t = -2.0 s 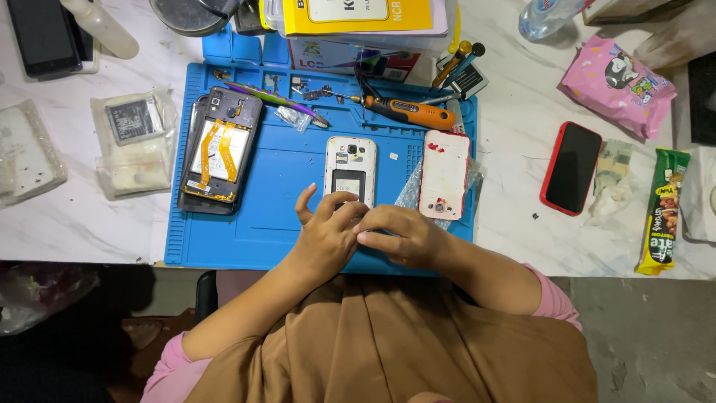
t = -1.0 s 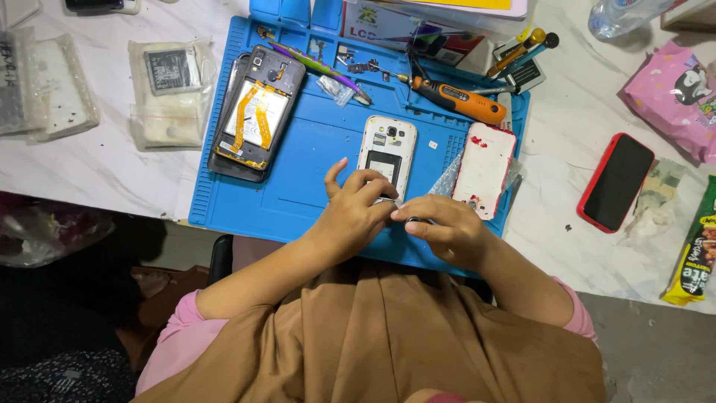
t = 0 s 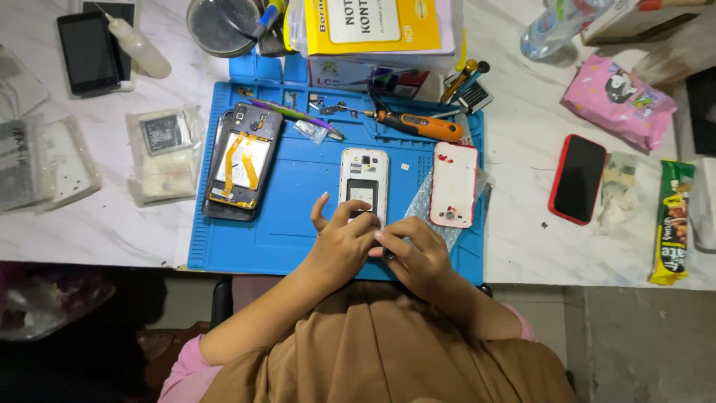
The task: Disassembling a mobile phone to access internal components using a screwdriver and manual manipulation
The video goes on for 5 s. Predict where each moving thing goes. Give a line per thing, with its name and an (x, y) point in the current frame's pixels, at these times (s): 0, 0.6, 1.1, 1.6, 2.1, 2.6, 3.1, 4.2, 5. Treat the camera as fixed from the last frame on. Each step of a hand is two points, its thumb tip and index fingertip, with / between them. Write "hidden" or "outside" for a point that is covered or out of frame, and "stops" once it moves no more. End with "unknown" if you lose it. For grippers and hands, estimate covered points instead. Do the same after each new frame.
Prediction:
small gray precision screwdriver: (387, 252) (387, 236) (386, 229) (390, 236) (435, 257) (424, 262) (416, 256) (406, 233) (395, 228)
left hand: (382, 231)/(375, 239) (378, 224)/(373, 233) (381, 224)/(375, 231) (382, 224)/(377, 233) (354, 214)/(345, 218) (316, 185)/(319, 179) (318, 227)/(328, 203) (376, 220)/(357, 225) (358, 177)/(347, 179)
right hand: (372, 251)/(372, 234) (378, 241)/(386, 236) (382, 235)/(390, 227) (383, 240)/(391, 229) (422, 262)/(469, 274) (412, 268)/(448, 279) (406, 261)/(434, 272) (392, 239)/(419, 232) (383, 232)/(390, 235)

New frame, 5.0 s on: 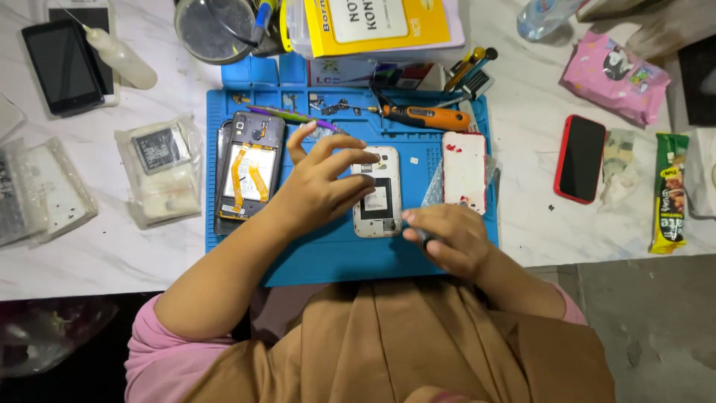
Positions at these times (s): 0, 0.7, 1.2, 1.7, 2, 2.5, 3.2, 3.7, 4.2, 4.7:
small gray precision screwdriver: (422, 234) (424, 193) (428, 199) (425, 198) (428, 198) (431, 196) (432, 193) (387, 233) (393, 227) (391, 227)
left hand: (378, 184)/(364, 186) (369, 172)/(348, 178) (370, 174)/(353, 180) (371, 176)/(353, 183) (370, 176)/(355, 181) (326, 160)/(324, 142) (361, 186)/(324, 199) (368, 223)/(372, 226) (378, 228)/(376, 229) (377, 229)/(376, 229)
right hand: (406, 236)/(422, 244) (415, 202)/(447, 187) (418, 207)/(453, 195) (415, 206)/(450, 194) (416, 205)/(451, 194) (421, 203)/(457, 190) (423, 203)/(459, 188) (378, 238)/(400, 232) (381, 236)/(398, 226) (380, 235)/(399, 226)

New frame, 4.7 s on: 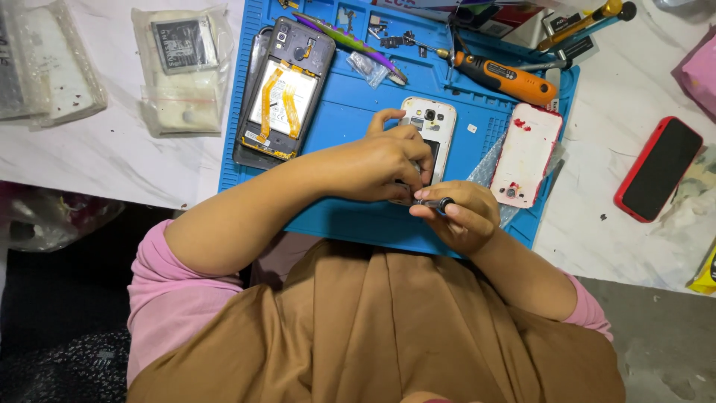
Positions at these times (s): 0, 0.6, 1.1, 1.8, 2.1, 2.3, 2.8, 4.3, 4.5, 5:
small gray precision screwdriver: (431, 204) (423, 202) (429, 214) (428, 216) (425, 217) (422, 216) (422, 215) (438, 208) (436, 205) (427, 219)
left hand: (410, 199)/(410, 199) (410, 202)/(411, 198) (421, 220)/(434, 225) (412, 214)/(429, 220) (420, 225)/(430, 217) (420, 229)/(429, 212) (424, 222)/(426, 206) (427, 222)/(431, 208) (429, 233)/(452, 206) (401, 215)/(414, 195)
right hand: (414, 208)/(443, 206) (408, 206)/(431, 209) (408, 230)/(429, 224) (408, 230)/(425, 226) (414, 231)/(427, 229) (410, 233)/(422, 226) (413, 235)/(424, 225) (424, 231)/(439, 214) (426, 230)/(441, 209) (410, 222)/(432, 234)

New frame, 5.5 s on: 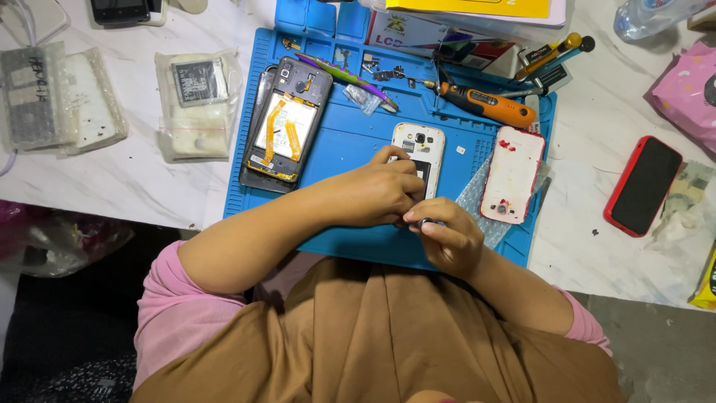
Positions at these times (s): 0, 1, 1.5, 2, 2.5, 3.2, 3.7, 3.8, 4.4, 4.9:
small gray precision screwdriver: (423, 224) (421, 227) (421, 227) (414, 228) (427, 223) (475, 227) (432, 210) (421, 215) (414, 214) (412, 218)
left hand: (406, 220)/(403, 216) (405, 219)/(400, 215) (408, 219)/(399, 212) (403, 220)/(400, 213) (409, 217)/(406, 208) (419, 219)/(405, 211) (365, 144)/(355, 148) (363, 149)/(357, 151) (385, 172)/(373, 169) (395, 223)/(395, 215)
right hand: (409, 225)/(417, 226) (411, 230)/(421, 233) (409, 231)/(415, 234) (405, 240)/(414, 238) (420, 226)/(433, 221) (464, 230)/(515, 234) (424, 219)/(459, 202) (412, 224)/(442, 210) (407, 221)/(433, 217) (399, 222)/(417, 214)

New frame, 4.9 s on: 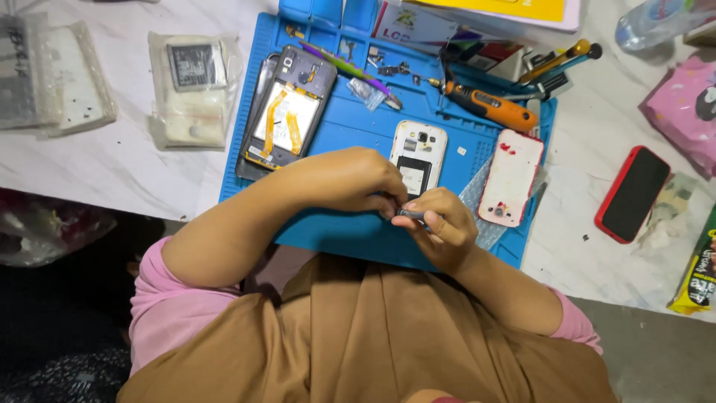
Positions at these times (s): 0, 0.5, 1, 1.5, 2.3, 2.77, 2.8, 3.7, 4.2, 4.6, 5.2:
small gray precision screwdriver: (412, 215) (402, 219) (408, 210) (396, 215) (401, 226) (402, 228) (401, 229) (401, 238) (410, 236) (403, 228) (403, 231)
left hand: (393, 219)/(393, 212) (396, 228)/(401, 227) (395, 218)/(400, 215) (392, 225)/(394, 220) (393, 233)/(399, 231) (393, 248)/(398, 228) (393, 245)/(399, 229) (397, 245)/(396, 229) (399, 237)/(399, 234) (396, 246)/(400, 227) (394, 236)/(398, 222)
right hand: (397, 219)/(418, 212) (389, 232)/(405, 221) (402, 221)/(414, 203) (393, 232)/(399, 216) (398, 243)/(402, 235) (400, 248)/(404, 240) (400, 250)/(404, 241) (407, 248)/(410, 250) (414, 246)/(410, 250) (405, 242)/(404, 244) (411, 247)/(402, 247)

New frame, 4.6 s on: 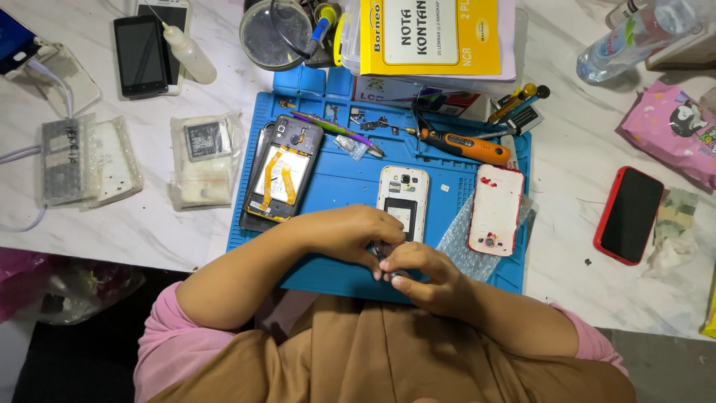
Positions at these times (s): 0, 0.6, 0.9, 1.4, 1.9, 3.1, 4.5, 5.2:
left hand: (383, 280)/(385, 263) (382, 272)/(384, 258) (386, 284)/(381, 260) (385, 275)/(382, 254) (384, 278)/(382, 253) (378, 253)/(372, 247) stops

